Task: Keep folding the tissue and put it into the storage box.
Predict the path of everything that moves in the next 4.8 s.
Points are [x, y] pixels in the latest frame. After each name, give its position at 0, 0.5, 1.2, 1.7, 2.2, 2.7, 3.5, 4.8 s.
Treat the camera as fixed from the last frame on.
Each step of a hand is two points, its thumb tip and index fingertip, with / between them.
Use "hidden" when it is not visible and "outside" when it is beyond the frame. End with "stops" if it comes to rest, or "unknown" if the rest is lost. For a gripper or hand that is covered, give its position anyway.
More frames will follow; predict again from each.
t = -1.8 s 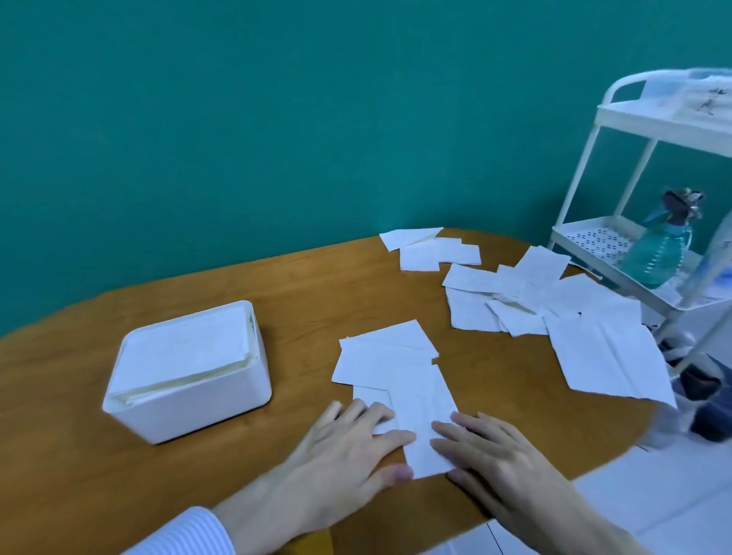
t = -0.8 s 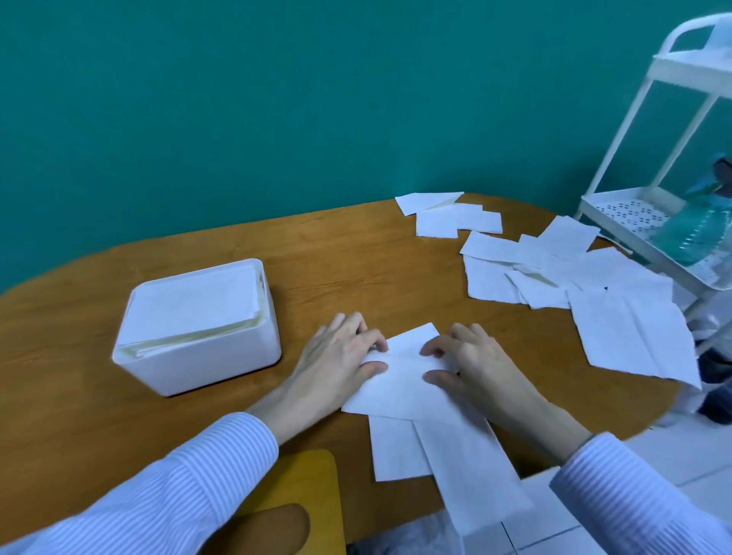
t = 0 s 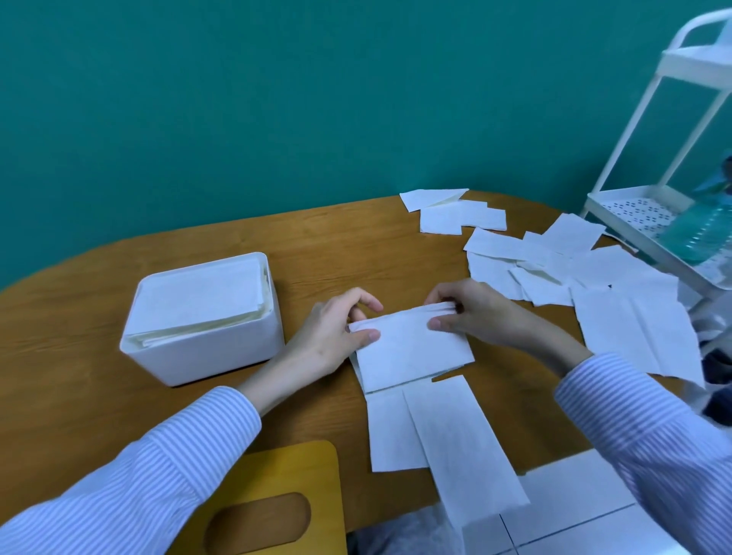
folded white tissue: [409, 347] [405, 357] [400, 338] [277, 272] [223, 289] [226, 299] [199, 295] [199, 295]
folded white tissue: [359, 372] [405, 363] [398, 341] [257, 276] [196, 293] [197, 303] hidden hidden
folded white tissue: [463, 449] [463, 449] [463, 449] [463, 449] [463, 449] [463, 449] [463, 449] [457, 393]
left hand: [379, 330]/[381, 311] [372, 345]/[373, 328] [357, 325]/[374, 320] [201, 244]/[214, 224] [139, 265]/[142, 244] [179, 304]/[187, 271] [258, 300]/[270, 256] [446, 352]/[452, 340]
right hand: [425, 320]/[426, 316] [419, 332]/[411, 320] [414, 301]/[412, 307] [304, 235]/[286, 243] [233, 252]/[222, 234] [220, 293]/[207, 273] [302, 295]/[288, 260] [476, 389]/[492, 376]

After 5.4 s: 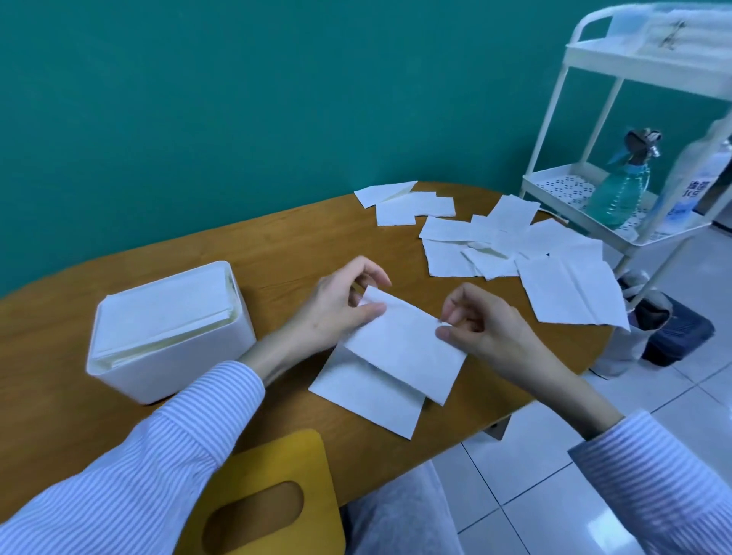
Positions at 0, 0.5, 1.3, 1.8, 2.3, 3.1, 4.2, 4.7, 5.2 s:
folded white tissue: [406, 343] [376, 380] [376, 395] [367, 374] [215, 287] [175, 310] stops
folded white tissue: [366, 391] [366, 391] [373, 396] [359, 379] [190, 294] [150, 315] hidden hidden hidden
left hand: [384, 305]/[386, 286] [346, 341]/[354, 313] [369, 354]/[385, 351] [341, 354]/[354, 361] [136, 270]/[153, 262] [145, 327]/[153, 290] [303, 292]/[301, 252] [504, 314]/[494, 280] [512, 320]/[511, 291]
right hand: [435, 328]/[445, 321] [404, 364]/[408, 350] [400, 375]/[399, 361] [395, 342]/[393, 348] [238, 242]/[211, 253] [172, 313]/[167, 298] [334, 303]/[323, 266] [524, 317]/[521, 289] [531, 315]/[523, 291]

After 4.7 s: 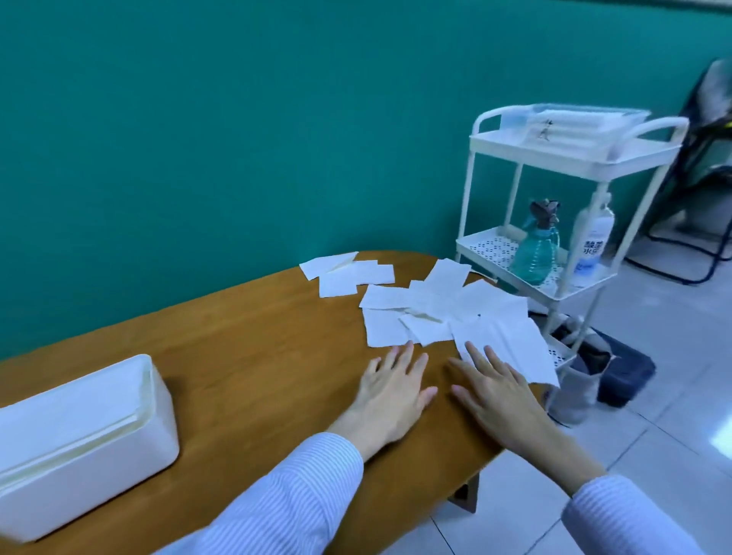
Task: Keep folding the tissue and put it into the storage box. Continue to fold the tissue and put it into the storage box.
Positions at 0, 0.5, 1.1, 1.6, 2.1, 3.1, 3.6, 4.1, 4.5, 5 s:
large white tissue: [506, 347] [491, 354] [414, 415] [413, 439] [410, 445] [414, 415] [398, 428] [376, 446] [361, 352] [347, 358]
folded white tissue: [444, 280] [444, 280] [369, 323] [354, 350] stops
folded white tissue: [387, 298] [387, 298] [299, 357] [240, 397] stops
folded white tissue: [424, 301] [424, 301] [346, 357] [304, 407] stops
folded white tissue: [429, 330] [429, 330] [337, 396] [314, 465] stops
large white tissue: [387, 327] [378, 336] [293, 400] [245, 480] stops
folded white tissue: [474, 301] [474, 301] [404, 343] [370, 387] stops
folded white tissue: [508, 308] [508, 308] [439, 359] [405, 412] stops
left hand: [433, 384]/[423, 348] [443, 389]/[442, 357] [369, 456]/[350, 440] [365, 475]/[375, 453] [371, 476]/[368, 478] [387, 430]/[389, 421] unknown
right hand: [452, 385]/[449, 355] [459, 382]/[453, 356] [384, 467]/[369, 435] [424, 459]/[412, 443] [448, 502]/[433, 474] [443, 435]/[436, 417] unknown

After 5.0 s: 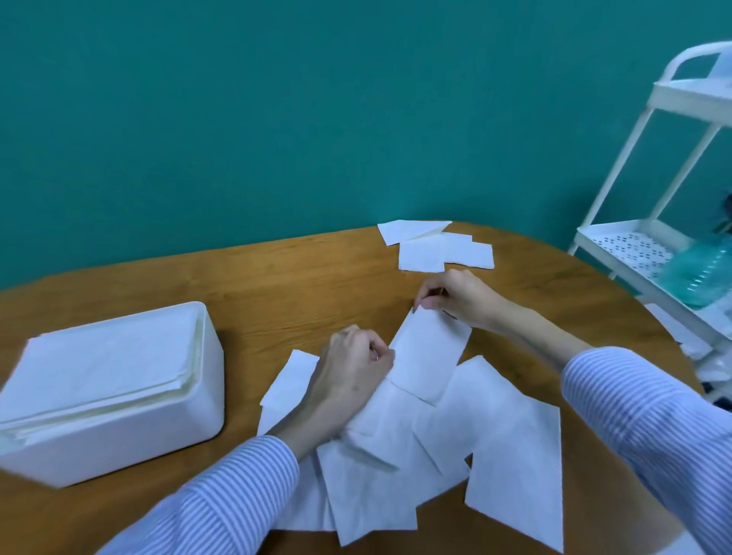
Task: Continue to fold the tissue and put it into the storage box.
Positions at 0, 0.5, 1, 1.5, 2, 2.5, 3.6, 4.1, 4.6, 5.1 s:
large white tissue: [429, 352] [425, 354] [431, 332] [218, 342] [94, 352] [88, 363] [103, 358] stops
folded white tissue: [404, 334] [423, 356] [431, 336] [218, 348] [93, 357] [88, 370] hidden hidden hidden hidden
folded white tissue: [291, 381] [291, 381] [291, 381] [291, 381] [291, 381] [291, 381] [291, 381] [336, 445] [341, 437] [339, 463]
folded white tissue: [383, 429] [383, 429] [383, 429] [383, 429] [383, 429] [383, 429] [383, 429] [383, 429] [383, 429] [370, 507]
folded white tissue: [380, 486] [380, 486] [380, 486] [380, 486] [380, 486] [380, 486] [380, 486] [380, 486] [380, 486] [431, 532]
large white tissue: [307, 492] [307, 492] [307, 492] [307, 492] [307, 492] [307, 492] [307, 492] [307, 492] [307, 492] outside
left hand: [388, 349]/[389, 361] [394, 347]/[384, 336] [400, 320]/[404, 306] [143, 299]/[120, 268] [10, 318]/[3, 294] [48, 368]/[72, 314] [277, 422]/[291, 381] [330, 446]/[330, 445] [327, 419]/[333, 415] [304, 455]/[323, 451]
right hand: [421, 303]/[417, 307] [418, 317]/[416, 314] [448, 275]/[444, 285] [283, 272]/[278, 283] [154, 294]/[131, 300] [120, 353]/[109, 321] [328, 401]/[326, 382] [374, 440]/[372, 440] [373, 423]/[371, 404] [373, 409]/[342, 395]

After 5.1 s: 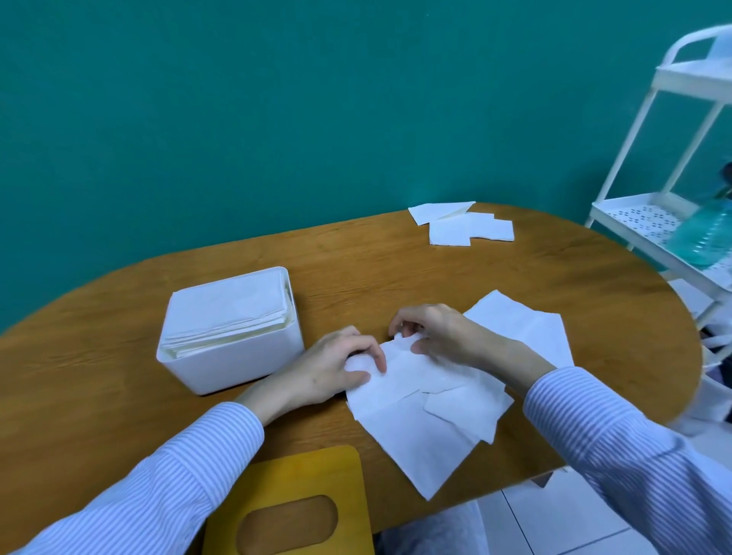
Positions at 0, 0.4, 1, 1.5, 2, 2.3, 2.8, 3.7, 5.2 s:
folded white tissue: [397, 378] [411, 333] [445, 377] [441, 375] [442, 388] [447, 392] [367, 307] [228, 298] [227, 303]
folded white tissue: [429, 380] [469, 379] [469, 379] [469, 379] [460, 377] [460, 386] [216, 304] [101, 300] hidden
folded white tissue: [469, 410] [522, 404] [522, 404] [522, 404] [522, 404] [522, 404] [522, 404] hidden [512, 398]
large white tissue: [416, 444] [504, 448] stops
left hand: [370, 373]/[385, 368] [390, 295]/[406, 287] [422, 346]/[431, 331] [415, 336]/[423, 316] [416, 367]/[429, 353] [419, 368]/[435, 365] [320, 283]/[339, 289] [179, 280]/[200, 276] [450, 375]/[457, 335]
right hand: [418, 346]/[394, 334] [437, 320]/[440, 322] [479, 360]/[477, 358] [468, 360]/[468, 350] [470, 367]/[471, 363] [474, 362]/[470, 360] [384, 267]/[374, 279] [246, 273]/[236, 272] [487, 350]/[466, 331]

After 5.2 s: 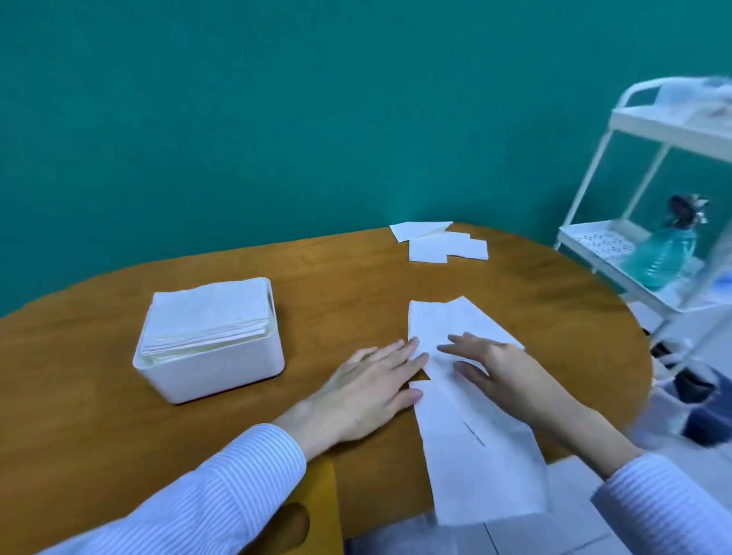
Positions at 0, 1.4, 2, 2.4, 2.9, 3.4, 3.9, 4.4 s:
folded white tissue: [478, 406] [460, 365] [450, 387] [450, 387] [450, 387] [450, 387] [450, 387] hidden
large white tissue: [480, 469] [520, 350] [482, 361] [482, 361] [482, 361] [482, 361] hidden hidden
folded white tissue: [431, 328] [398, 370] [396, 389] [387, 354] [393, 356] [385, 327] [220, 283] [222, 307]
folded white tissue: [480, 322] [396, 322] [397, 331] [394, 342] [390, 355] [383, 333] [212, 295] [208, 312]
left hand: [420, 383]/[428, 345] [382, 345]/[388, 331] [384, 357]/[398, 347] [355, 337]/[356, 314] [359, 343]/[372, 323] [342, 315]/[360, 313] [145, 257]/[169, 251] [189, 310]/[200, 284]
right hand: [456, 360]/[437, 342] [427, 344]/[417, 331] [417, 358]/[416, 356] [396, 315]/[391, 316] [393, 328]/[388, 321] [394, 292]/[388, 296] [236, 250]/[215, 250] [230, 305]/[212, 281]

